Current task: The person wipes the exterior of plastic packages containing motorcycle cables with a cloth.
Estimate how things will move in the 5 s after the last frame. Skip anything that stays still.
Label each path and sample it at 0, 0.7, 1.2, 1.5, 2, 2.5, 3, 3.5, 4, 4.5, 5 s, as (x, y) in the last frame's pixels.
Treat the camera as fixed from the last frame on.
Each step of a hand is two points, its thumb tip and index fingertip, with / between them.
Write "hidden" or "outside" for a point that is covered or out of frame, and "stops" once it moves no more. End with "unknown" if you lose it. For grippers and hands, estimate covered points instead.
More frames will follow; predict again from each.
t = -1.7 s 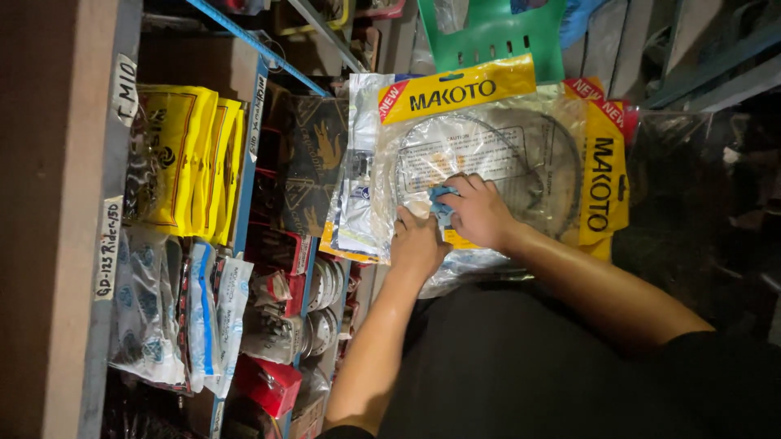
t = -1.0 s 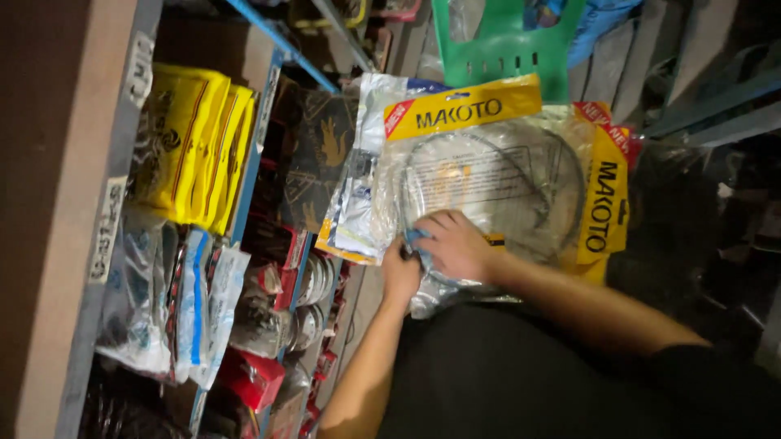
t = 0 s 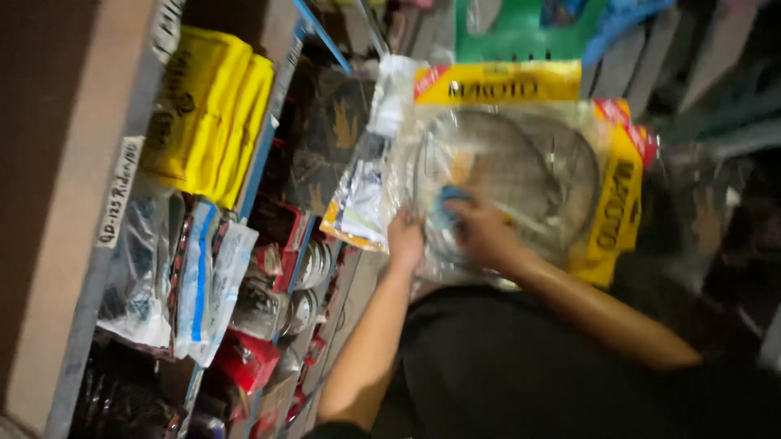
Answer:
light blue cloth: (453, 205) (489, 211) (442, 304) (396, 344) outside outside outside outside outside (369, 371) (462, 225)
Makoto cable package with yellow header: (491, 171) (441, 223) (336, 317) (229, 395) outside outside outside outside outside outside hidden
left hand: (419, 216)/(411, 203) (369, 234)/(376, 213) (341, 391)/(329, 403) outside outside outside outside outside outside (352, 387)/(329, 362) (450, 248)/(441, 216)
right hand: (456, 230)/(442, 204) (471, 203)/(494, 196) (413, 289)/(406, 273) (360, 320)/(376, 317) (236, 406)/(211, 395) outside outside outside outside (347, 344)/(342, 334) (458, 232)/(463, 207)

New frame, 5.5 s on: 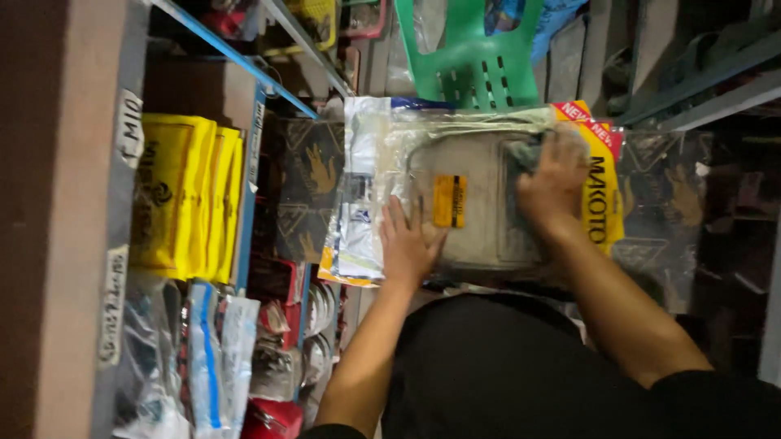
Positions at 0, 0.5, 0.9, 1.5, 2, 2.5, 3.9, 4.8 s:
light blue cloth: (527, 155) (462, 150) (538, 139) (465, 139) (461, 177) (490, 198) (519, 121) (534, 136)
left hand: (447, 238)/(416, 201) (446, 239)/(417, 199) (439, 240)/(414, 199) (427, 251)/(408, 207) (415, 207)/(402, 186) (417, 210)/(397, 191) (421, 240)/(408, 208) (426, 243)/(404, 188)
right hand: (528, 175)/(548, 134) (462, 161)/(451, 150) (539, 159)/(544, 126) (463, 165)/(452, 136) (461, 192)/(455, 178) (496, 230)/(481, 205) (516, 143)/(520, 106) (527, 160)/(532, 124)

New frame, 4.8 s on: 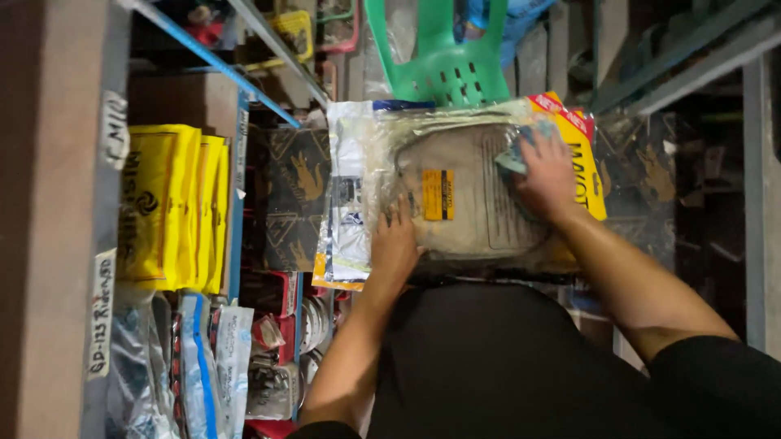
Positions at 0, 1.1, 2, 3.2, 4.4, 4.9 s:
light blue cloth: (522, 150) (390, 231) (441, 214) (399, 180) (459, 207) (494, 198)
left hand: (422, 252)/(401, 198) (382, 263)/(374, 239) (435, 251)/(420, 207) (444, 265)/(419, 223) (447, 259)/(418, 221) (445, 243)/(416, 211)
right hand: (516, 173)/(521, 139) (392, 256)/(378, 246) (435, 220)/(437, 205) (402, 195)/(393, 171) (457, 223)/(448, 201) (493, 216)/(487, 187)

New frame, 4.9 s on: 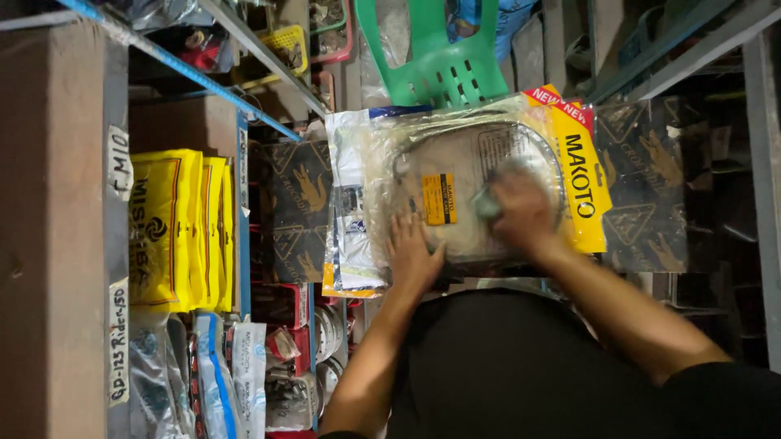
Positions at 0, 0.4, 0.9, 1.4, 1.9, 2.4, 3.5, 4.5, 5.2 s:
light blue cloth: (493, 198) (484, 220) (457, 217) (478, 224) (487, 220) (499, 250) (524, 147) (527, 154) (399, 213)
left hand: (446, 246)/(415, 215) (437, 241)/(410, 210) (438, 241)/(411, 209) (443, 274)/(444, 265) (443, 268)/(446, 254) (449, 264)/(453, 252) (431, 247)/(391, 212) (432, 255)/(388, 220) (388, 244)/(373, 222)
right hand: (493, 216)/(485, 187) (481, 235)/(472, 211) (457, 237)/(445, 211) (483, 244)/(468, 219) (501, 232)/(483, 210) (506, 270)/(501, 250) (524, 166)/(532, 132) (521, 169)/(524, 134) (406, 242)/(389, 224)

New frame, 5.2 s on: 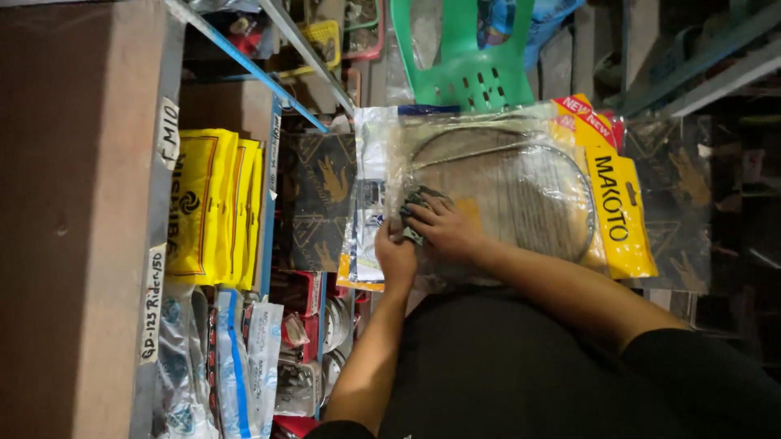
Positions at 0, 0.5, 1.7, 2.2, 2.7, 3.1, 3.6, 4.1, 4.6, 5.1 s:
light blue cloth: (419, 210) (539, 176) (477, 212) (544, 185) (481, 198) (486, 163) (426, 175) (518, 158) (453, 223) (513, 198)
Makoto cable package with yellow header: (512, 207) (495, 212) (489, 196) stops
left hand: (404, 240)/(391, 218) (396, 227)/(399, 227) (424, 244)/(424, 216) (452, 253)/(430, 222) (445, 253)/(421, 217) (448, 254)/(426, 218) (453, 252)/(432, 216) (449, 262)/(423, 222) (451, 267)/(431, 220) (453, 269)/(433, 221)
right hand: (423, 239)/(408, 219) (530, 198)/(533, 171) (479, 237)/(470, 212) (523, 208)/(534, 181) (484, 217)/(475, 195) (479, 174)/(482, 150) (435, 188)/(416, 173) (519, 178)/(514, 148) (455, 252)/(442, 226) (514, 225)/(507, 192)

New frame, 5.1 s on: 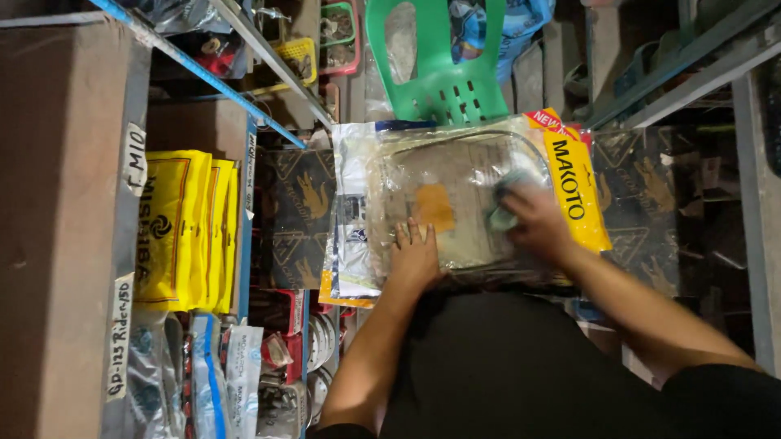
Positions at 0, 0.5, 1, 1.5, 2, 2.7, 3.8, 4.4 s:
light blue cloth: (508, 202) (433, 189) (404, 188) (459, 214) (500, 176) (481, 173) (458, 175) (452, 210)
left hand: (449, 274)/(428, 226) (451, 276)/(436, 244) (446, 285)/(430, 263) (446, 282)/(433, 240) (456, 279)/(442, 239) (452, 277)/(437, 248) (449, 272)/(438, 244) (448, 278)/(434, 214)
right hand: (509, 229)/(502, 196) (434, 212)/(430, 182) (407, 212)/(394, 184) (463, 238)/(450, 208) (489, 195)/(496, 167) (478, 191)/(475, 164) (466, 196)/(450, 171) (451, 229)/(441, 209)

